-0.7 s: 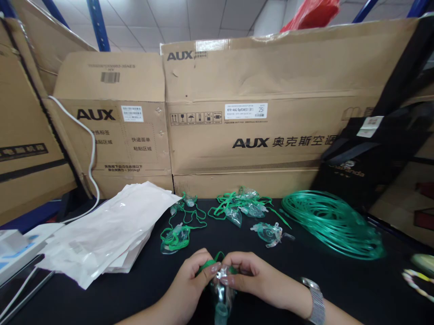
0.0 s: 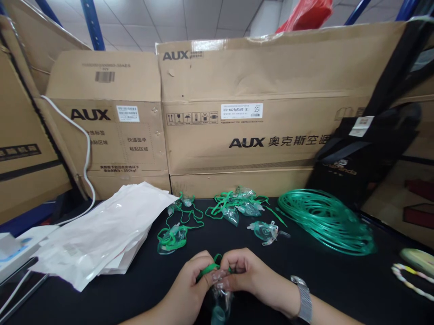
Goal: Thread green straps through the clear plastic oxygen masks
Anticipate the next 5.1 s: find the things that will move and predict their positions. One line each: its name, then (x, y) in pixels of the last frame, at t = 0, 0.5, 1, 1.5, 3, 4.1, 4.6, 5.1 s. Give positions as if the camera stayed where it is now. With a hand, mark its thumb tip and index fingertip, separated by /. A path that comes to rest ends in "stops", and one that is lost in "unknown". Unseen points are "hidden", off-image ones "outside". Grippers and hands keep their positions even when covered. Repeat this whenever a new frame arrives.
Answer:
clear oxygen mask with green strap: (220, 292) (224, 291) (218, 283) (221, 282) (225, 290) (221, 278) stops
left hand: (225, 268)/(216, 288) (220, 259)/(218, 281) (214, 256)/(214, 265) (215, 257)/(217, 263) (224, 269)/(222, 285) (216, 261)/(216, 273) stops
right hand: (219, 288)/(224, 281) (222, 289)/(230, 280) (224, 262)/(225, 281) (227, 260)/(225, 273) (221, 265)/(221, 267) unknown

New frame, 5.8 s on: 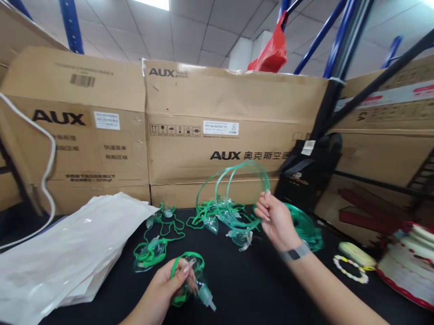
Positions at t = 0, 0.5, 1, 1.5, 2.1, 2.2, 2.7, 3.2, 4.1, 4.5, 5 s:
clear oxygen mask with green strap: (197, 282) (193, 266) (187, 276) (182, 264) (181, 260) (179, 260) (176, 257) stops
small coil of green tubing: (233, 199) (218, 231) (209, 256) (201, 258) (219, 223) (219, 225) (221, 230) (221, 231) (223, 229) (223, 230) (225, 238)
left hand: (192, 264)/(190, 279) (186, 260)/(188, 272) (184, 258)/(183, 255) (178, 249)/(183, 244) (175, 249)/(176, 244) (174, 249)/(175, 245) (172, 247)/(172, 247) stops
right hand: (262, 191)/(263, 197) (236, 218)/(240, 223) (223, 230)/(224, 242) (206, 256)/(202, 276) (227, 222)/(231, 242) (228, 221)/(231, 243) (231, 219)/(237, 243) (231, 220)/(239, 242) (232, 218)/(241, 239) (231, 219)/(237, 242) (218, 237)/(215, 245)

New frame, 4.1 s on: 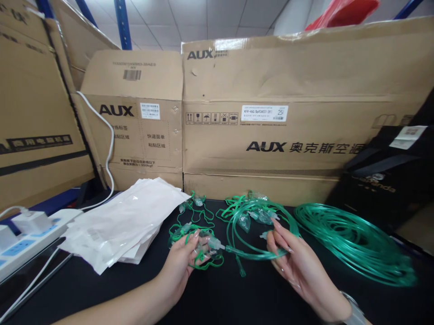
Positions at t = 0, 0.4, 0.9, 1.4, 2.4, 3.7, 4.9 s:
clear oxygen mask with green strap: (207, 246) (205, 246) (208, 248) (207, 246) (213, 251) (212, 254) (209, 248)
small coil of green tubing: (262, 230) (261, 231) (266, 241) (254, 244) (204, 275) (245, 240) (250, 230)
left hand: (201, 236)/(201, 233) (200, 235)/(201, 231) (201, 236)/(203, 234) (203, 234)/(203, 233) (208, 237)/(210, 237) (209, 238)/(212, 240) (205, 237)/(204, 239)
right hand: (274, 220)/(285, 247) (273, 221)/(280, 249) (257, 238)/(252, 246) (248, 244)/(238, 248) (225, 320)/(225, 297) (256, 229)/(244, 241) (261, 244)/(260, 241)

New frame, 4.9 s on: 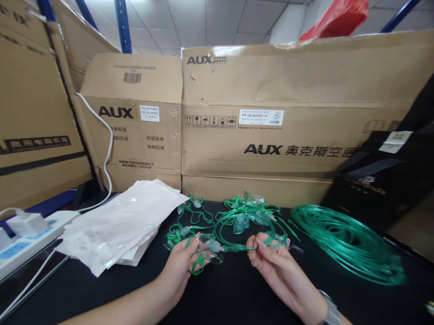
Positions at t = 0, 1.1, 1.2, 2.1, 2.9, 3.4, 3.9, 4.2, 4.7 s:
clear oxygen mask with green strap: (207, 249) (207, 249) (208, 251) (213, 261) (222, 259) (216, 250) (218, 255) (223, 268) (227, 280)
small coil of green tubing: (247, 230) (250, 234) (251, 238) (265, 255) (272, 244) (260, 237) (261, 249) (260, 262) (261, 270)
left hand: (203, 238)/(202, 240) (204, 238)/(203, 241) (206, 238)/(204, 241) (219, 255)/(220, 254) (213, 247)/(214, 243) (209, 241)/(209, 238) (212, 242)/(214, 248) (221, 253)/(223, 262) (223, 256)/(230, 274)
right hand: (257, 244)/(257, 241) (245, 251)/(236, 248) (239, 258)/(233, 252) (236, 260)/(228, 250) (247, 254)/(247, 257) (239, 240)/(238, 243) (245, 317)/outside (222, 244)/(228, 249) (225, 253)/(235, 267)

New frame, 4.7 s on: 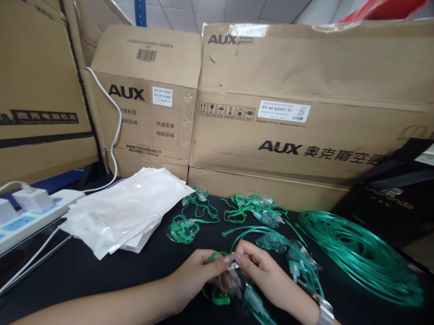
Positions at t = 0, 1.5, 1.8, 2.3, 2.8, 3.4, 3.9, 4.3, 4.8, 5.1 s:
clear oxygen mask with green strap: (234, 281) (235, 278) (235, 280) (236, 283) (239, 284) (243, 291) stops
small coil of green tubing: (273, 275) (273, 279) (274, 279) (275, 282) (280, 286) (281, 289) stops
left hand: (232, 255)/(237, 274) (233, 266)/(229, 270) (233, 264)/(229, 271) (235, 268)/(227, 275) (237, 272)/(228, 279) (237, 279)/(232, 288) (238, 277)/(229, 288) (237, 274)/(232, 286) (240, 274)/(236, 287) (240, 271)/(229, 287)
right hand: (233, 252)/(242, 267) (234, 247)/(233, 254) (233, 249)/(232, 261) (232, 252)/(230, 264) (231, 256)/(233, 258) (236, 264)/(240, 265) (237, 255)/(239, 266) (237, 258)/(241, 269) (230, 263)/(237, 272) (235, 246)/(237, 271)

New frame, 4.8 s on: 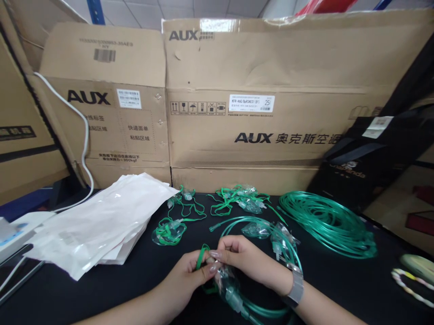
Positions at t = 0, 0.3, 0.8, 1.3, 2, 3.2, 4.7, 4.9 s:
clear oxygen mask with green strap: (226, 281) (226, 278) (225, 276) (224, 281) (219, 286) (224, 278) stops
left hand: (221, 262)/(221, 276) (222, 260)/(213, 277) (220, 260)/(217, 274) (218, 255)/(215, 272) (220, 260)/(213, 277) (219, 258)/(220, 267) (216, 254)/(214, 271) (218, 254)/(215, 270)
right hand: (213, 254)/(222, 261) (216, 237)/(221, 260) (218, 240)/(223, 258) (218, 247)/(220, 259) (212, 256)/(219, 265) (215, 251)/(221, 257) (215, 258)/(221, 259) (214, 254)/(219, 258)

